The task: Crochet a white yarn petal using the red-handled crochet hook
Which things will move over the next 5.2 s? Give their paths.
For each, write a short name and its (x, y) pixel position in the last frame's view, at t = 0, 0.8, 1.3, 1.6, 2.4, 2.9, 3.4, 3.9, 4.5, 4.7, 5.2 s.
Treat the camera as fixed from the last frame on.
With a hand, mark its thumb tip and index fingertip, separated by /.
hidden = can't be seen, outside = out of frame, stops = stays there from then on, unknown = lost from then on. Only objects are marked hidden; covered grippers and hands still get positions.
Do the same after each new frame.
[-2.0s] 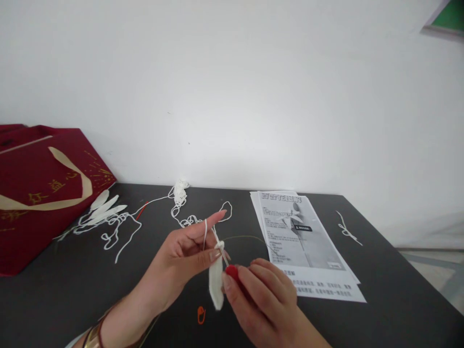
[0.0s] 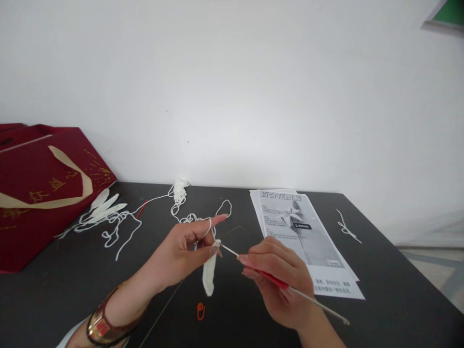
red-handled crochet hook: (270, 276) (259, 233) (256, 234) (254, 232) (258, 231) (250, 265) (259, 242) (266, 244) (272, 260) (273, 263) (273, 257)
white crocheted petal on thin wire: (210, 271) (211, 280) (200, 277) (210, 268) (214, 255) (206, 252) (196, 263) (187, 269) (182, 274) (181, 274) (180, 280)
left hand: (221, 247)/(229, 231) (226, 255)/(237, 233) (225, 247)/(235, 232) (231, 242)/(233, 221) (234, 235)/(232, 217) (227, 234)/(228, 212) (224, 248)/(228, 215) (219, 260)/(231, 220) (206, 275)/(236, 238) (205, 276)/(236, 242) (205, 285)/(237, 251)
right hand: (249, 266)/(239, 263) (255, 223)/(251, 233) (251, 223)/(249, 235) (249, 223)/(246, 232) (249, 226)/(244, 230) (239, 259)/(227, 249) (246, 241)/(241, 240) (256, 246)/(252, 244) (255, 265)/(253, 262) (254, 268)/(253, 265) (259, 266)/(253, 262)

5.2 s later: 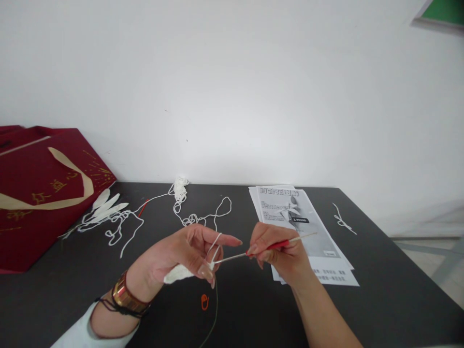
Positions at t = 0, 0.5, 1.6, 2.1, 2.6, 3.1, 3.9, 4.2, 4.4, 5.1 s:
red-handled crochet hook: (271, 247) (268, 245) (257, 231) (249, 226) (251, 226) (251, 227) (269, 235) (270, 239) (267, 249) (265, 256)
white crocheted petal on thin wire: (185, 272) (188, 272) (195, 264) (208, 254) (208, 255) (207, 260) (204, 266) (203, 265) (205, 265) (209, 251)
left hand: (208, 276)/(237, 244) (211, 275)/(237, 242) (223, 260)/(233, 232) (231, 240)/(233, 221) (230, 242)/(231, 220) (231, 247)/(234, 228) (231, 251)/(234, 222) (229, 247)/(233, 219) (226, 242)/(230, 216) (223, 237)/(228, 234)
right hand: (258, 256)/(253, 253) (257, 252)/(252, 249) (252, 227)/(246, 233) (245, 220)/(241, 226) (247, 219)/(242, 225) (246, 221)/(242, 227) (258, 233)/(254, 236) (255, 238)/(249, 240) (249, 248)/(242, 247) (248, 253)/(240, 250)

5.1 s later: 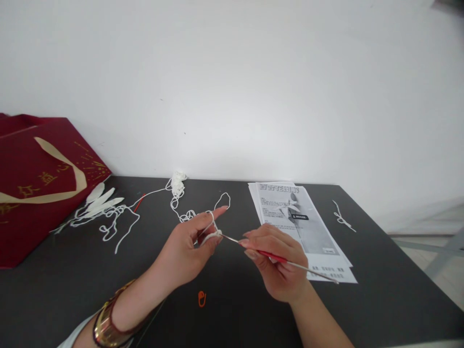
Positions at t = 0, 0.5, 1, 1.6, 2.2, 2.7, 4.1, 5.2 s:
red-handled crochet hook: (267, 254) (272, 249) (267, 236) (242, 235) (249, 231) (248, 235) (266, 232) (267, 274)
white crocheted petal on thin wire: (207, 247) (200, 261) (201, 264) (205, 266) (212, 256) (219, 264) (209, 285) (210, 267)
left hand: (222, 234)/(227, 231) (223, 239)/(229, 211) (226, 245)/(232, 214) (234, 248)/(235, 212) (229, 238)/(232, 215) (232, 247)/(233, 215) (230, 260)/(239, 225) (228, 246)/(230, 216)
right hand: (248, 251)/(240, 247) (250, 250)/(245, 247) (252, 237)/(249, 236) (228, 236)/(227, 234) (237, 233)/(238, 229) (235, 238)/(237, 234) (256, 237)/(256, 237) (241, 262)/(236, 264)

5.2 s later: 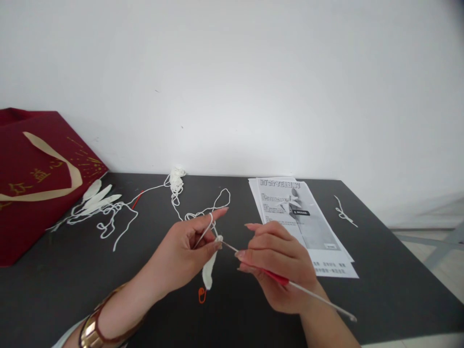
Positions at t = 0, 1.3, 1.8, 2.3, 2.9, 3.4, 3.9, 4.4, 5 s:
red-handled crochet hook: (268, 273) (265, 269) (278, 235) (258, 227) (245, 266) (265, 237) (275, 242) (280, 251) (279, 250)
white crocheted petal on thin wire: (210, 265) (213, 249) (212, 269) (221, 259) (219, 260) (197, 283) (185, 298) (178, 311) (179, 312)
left hand: (227, 244)/(230, 212) (226, 230)/(220, 234) (227, 248)/(230, 243) (228, 238)/(224, 237) (225, 233)/(227, 208) (212, 260)/(228, 223) (203, 278)/(232, 236) (200, 293)/(235, 252) (201, 294)/(235, 256)
right hand: (241, 260)/(236, 262) (244, 256)/(234, 253) (260, 236)/(256, 237) (246, 222)/(241, 224) (235, 257)/(222, 245) (250, 240)/(245, 238) (259, 250)/(255, 245) (264, 267)/(259, 259) (265, 265)/(260, 258)

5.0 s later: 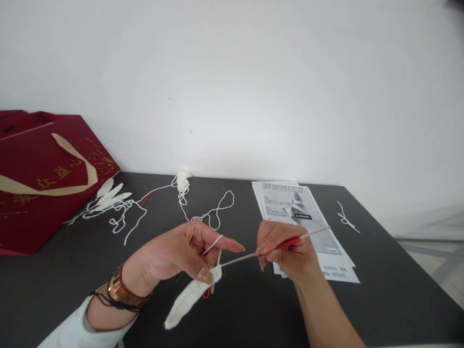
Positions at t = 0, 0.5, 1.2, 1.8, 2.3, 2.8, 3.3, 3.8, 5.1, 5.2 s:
red-handled crochet hook: (281, 246) (272, 234) (251, 228) (247, 234) (251, 233) (249, 232) (251, 230) (251, 233) (249, 223) (250, 223)
white crocheted petal on thin wire: (190, 297) (200, 288) (215, 268) (222, 265) (214, 262) (212, 257) (221, 257) (222, 253) (216, 253) (215, 253)
left hand: (209, 283)/(240, 251) (220, 275)/(241, 249) (228, 249)/(239, 224) (231, 244)/(234, 219) (237, 247)/(235, 220) (229, 244)/(233, 217) (228, 232)/(231, 212) (237, 231)/(227, 203) (233, 232)/(226, 195) (233, 232)/(221, 192)
right hand: (268, 258)/(263, 252) (265, 237)/(260, 238) (244, 223)/(239, 227) (224, 247)/(234, 234) (230, 249)/(240, 234) (228, 241)/(235, 230) (231, 237)/(238, 228) (234, 231)/(237, 227) (246, 219)/(243, 219) (247, 217)/(242, 219)

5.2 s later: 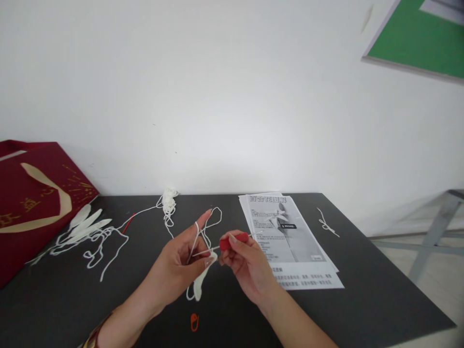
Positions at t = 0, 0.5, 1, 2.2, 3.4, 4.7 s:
red-handled crochet hook: (233, 241) (239, 244) (234, 258) (236, 245) (258, 259) (233, 271)
white crocheted petal on thin wire: (201, 277) (204, 273) (199, 278) (194, 297) (184, 307) (202, 269)
left hand: (217, 253)/(206, 212) (215, 248)/(198, 210) (211, 258)/(210, 216) (211, 274)/(214, 219) (209, 288)/(220, 234) (210, 246)/(203, 218)
right hand: (231, 235)/(227, 238) (227, 245)/(226, 244) (224, 255)/(223, 250) (235, 242)/(233, 245) (250, 264)/(246, 264) (230, 275)/(217, 268)

